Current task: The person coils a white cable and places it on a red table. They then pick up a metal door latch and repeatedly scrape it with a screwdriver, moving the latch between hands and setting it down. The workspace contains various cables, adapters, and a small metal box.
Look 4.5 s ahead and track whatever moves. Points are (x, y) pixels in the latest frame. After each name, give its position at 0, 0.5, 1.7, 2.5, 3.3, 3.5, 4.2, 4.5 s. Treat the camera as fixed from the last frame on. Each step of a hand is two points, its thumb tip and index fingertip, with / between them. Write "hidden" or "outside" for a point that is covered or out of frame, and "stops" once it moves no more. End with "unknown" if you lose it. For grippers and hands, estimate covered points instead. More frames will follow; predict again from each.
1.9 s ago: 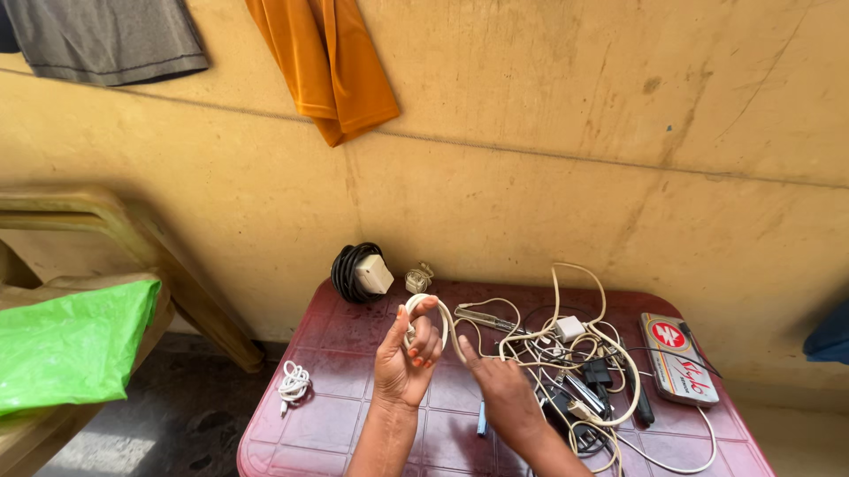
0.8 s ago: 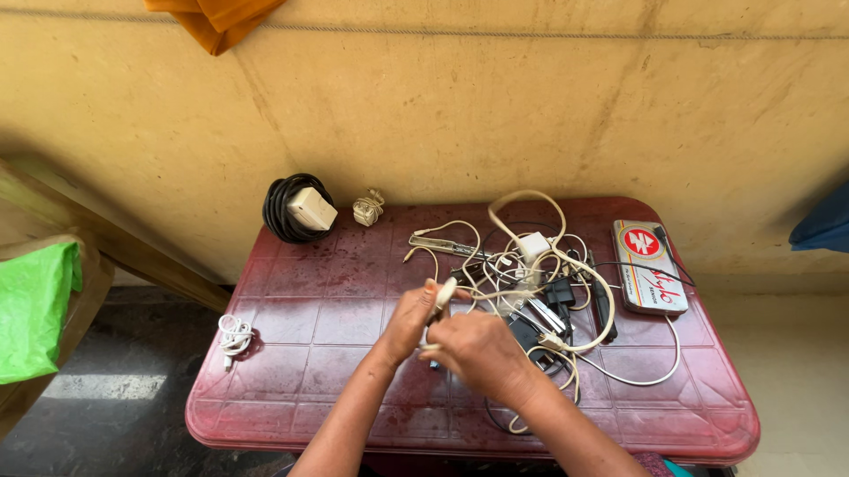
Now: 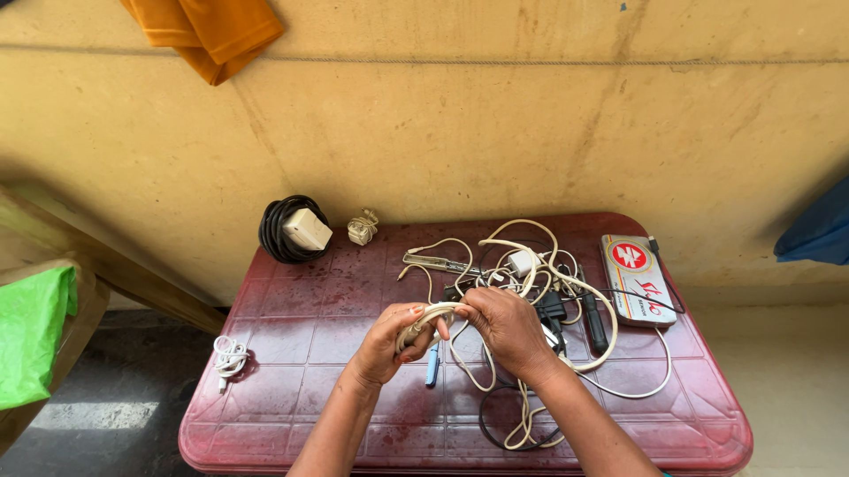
thick white cable: (427, 322) (411, 309) (385, 294) (433, 325) (424, 320) (395, 311) (365, 297) (347, 290)
left hand: (417, 305)/(443, 332) (388, 290)/(416, 319) (362, 273)/(397, 279) (431, 301)/(440, 324) (418, 317)/(445, 337) (373, 305)/(415, 324) (342, 279)/(377, 292) (307, 268)/(349, 269)
right hand: (455, 309)/(470, 313) (450, 311)/(442, 296) (415, 371)/(405, 348) (423, 348)/(434, 333) (450, 311)/(440, 287) (458, 307)/(453, 264) (448, 297)/(450, 284) (415, 338)/(412, 328)

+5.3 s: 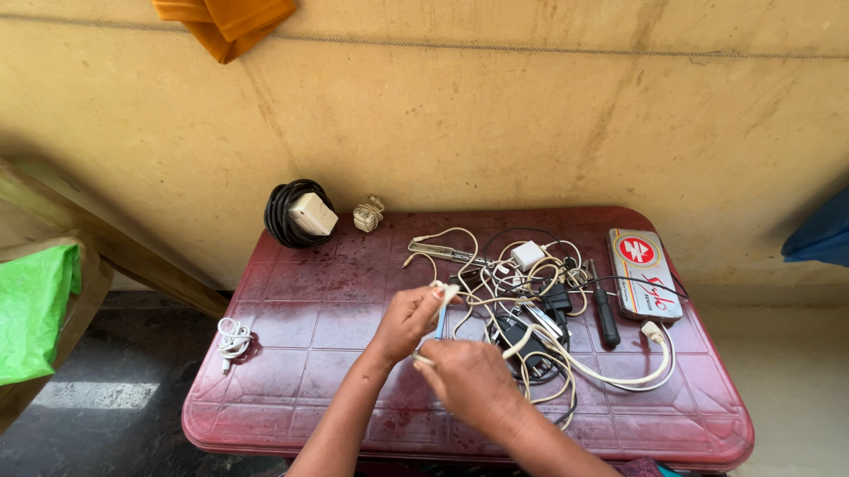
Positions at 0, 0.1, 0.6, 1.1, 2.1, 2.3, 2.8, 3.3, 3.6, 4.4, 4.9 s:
thick white cable: (440, 305) (443, 313) (447, 323) (438, 313) (335, 272) (376, 282) (462, 342) (478, 330) (466, 325) (458, 326) (481, 339)
left hand: (439, 292)/(456, 305) (439, 294)/(455, 312) (425, 316)/(467, 328) (431, 310)/(449, 319) (289, 255)/(324, 258) (358, 258)/(384, 271) (442, 293)/(483, 327) (448, 300)/(487, 335) (446, 308)/(474, 326) (433, 306)/(465, 327) (480, 331)/(486, 321)
right hand: (417, 367)/(432, 363) (424, 358)/(444, 354) (477, 307)/(495, 305) (494, 284)/(512, 291) (411, 403)/(386, 383) (390, 409)/(387, 390) (459, 327)/(459, 319) (479, 301)/(488, 298) (486, 291)/(483, 289) (490, 296)/(479, 317) (494, 301)/(506, 320)

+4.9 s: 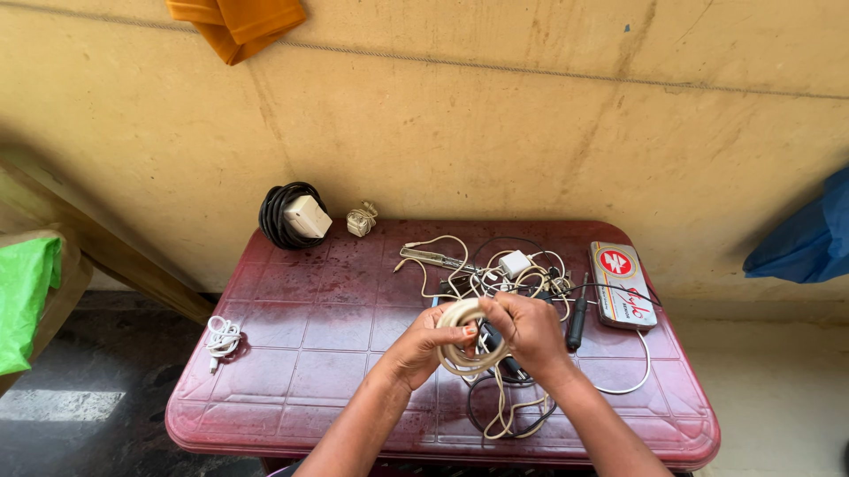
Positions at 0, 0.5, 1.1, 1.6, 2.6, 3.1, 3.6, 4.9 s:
thick white cable: (471, 337) (458, 331) (434, 319) (451, 326) (459, 321) (446, 309) (450, 310) (435, 309)
left hand: (471, 329)/(475, 320) (449, 295)/(448, 321) (426, 284)/(427, 304) (432, 285)/(434, 313) (459, 299)/(463, 303) (465, 302)/(441, 311) (465, 306)/(450, 306) (403, 279)/(417, 304)
right hand: (484, 301)/(494, 320) (489, 295)/(507, 309) (462, 348)/(469, 343) (474, 316)/(475, 311) (501, 295)/(466, 318) (449, 335)/(444, 357) (447, 341)/(447, 343) (449, 335)/(441, 320)

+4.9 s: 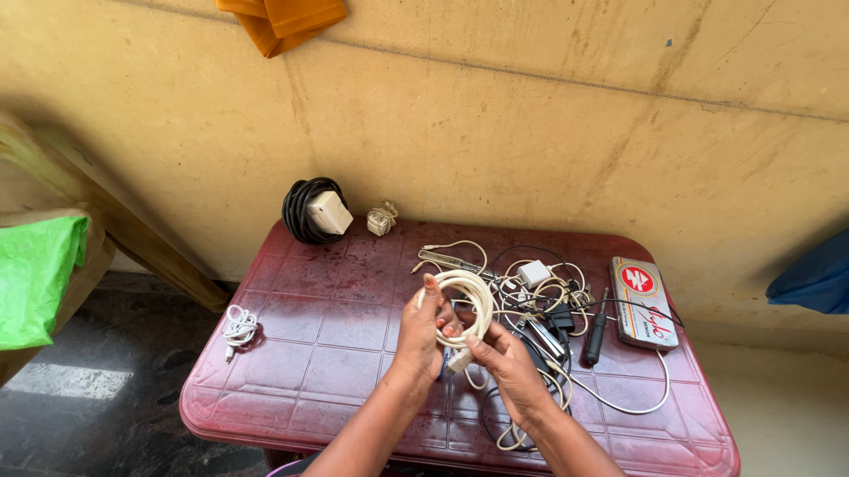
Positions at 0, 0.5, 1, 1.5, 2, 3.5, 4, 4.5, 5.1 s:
thick white cable: (458, 309) (487, 307) (467, 323) (482, 324) (484, 319) (496, 322) (499, 323) (492, 322) (356, 268)
left hand: (427, 276)/(439, 303) (471, 293)/(476, 299) (461, 293)/(454, 309) (478, 297)/(465, 313) (488, 302)/(467, 306) (468, 299)/(472, 309) (475, 301)/(478, 313) (477, 306)/(465, 310) (354, 255)/(342, 258)
right hand: (471, 336)/(462, 320) (507, 313)/(496, 318) (506, 327)/(499, 308) (516, 313)/(501, 303) (497, 326)/(494, 309) (493, 333)/(499, 295) (495, 320)/(510, 289) (493, 316)/(505, 292) (496, 310)/(504, 283)

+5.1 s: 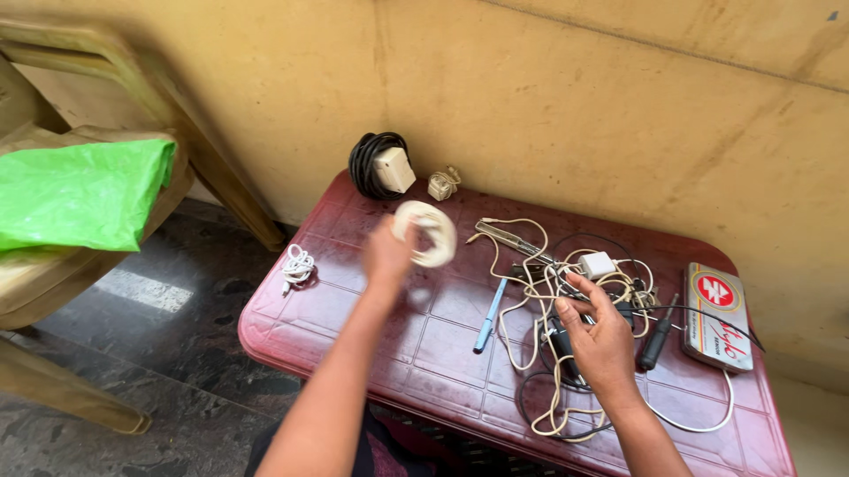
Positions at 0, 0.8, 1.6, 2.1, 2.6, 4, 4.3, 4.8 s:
thick white cable: (424, 233) (334, 230) (342, 211) stops
small bundled white cable: (297, 266) hidden hidden (308, 270) (306, 268) (314, 253) stops
left hand: (414, 224)/(402, 225) (316, 206)/(308, 213) (334, 257)/(334, 255) (328, 237)/(333, 234) (292, 263)/(298, 252) (459, 246)/(471, 233) (511, 299)/(520, 285) (507, 300)/(519, 276)
right hand: (557, 302)/(569, 275) (535, 321)/(535, 298) (511, 329)/(510, 309) (512, 332)/(511, 315) (512, 331)/(512, 316) (667, 283)/(671, 267) (629, 286)/(631, 273) (562, 308)/(560, 293)

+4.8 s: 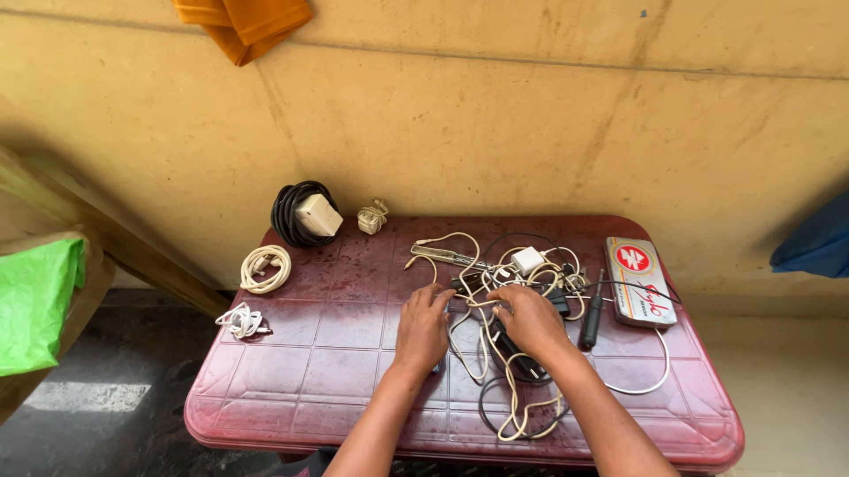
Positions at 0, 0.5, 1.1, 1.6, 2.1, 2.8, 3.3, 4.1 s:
black-handled screwdriver: (592, 317) (592, 317) (592, 317) (592, 317) (592, 317) (592, 317) (580, 324) (556, 288)
thin cream cable: (484, 331) (474, 335) (460, 322) (470, 314) (479, 320) (446, 314) stops
left hand: (446, 315)/(451, 290) (441, 308)/(445, 297) (434, 291)/(434, 287) (432, 298)/(432, 272) (443, 306)/(445, 284) (416, 299)/(414, 298) (424, 303)/(427, 291) (504, 353)/(505, 324)
right hand: (496, 310)/(492, 297) (481, 313)/(475, 298) (485, 311)/(491, 307) (538, 273)/(534, 277) (539, 284)/(542, 287) (586, 293)/(596, 300) (582, 320)/(595, 301) (556, 298)/(565, 293)

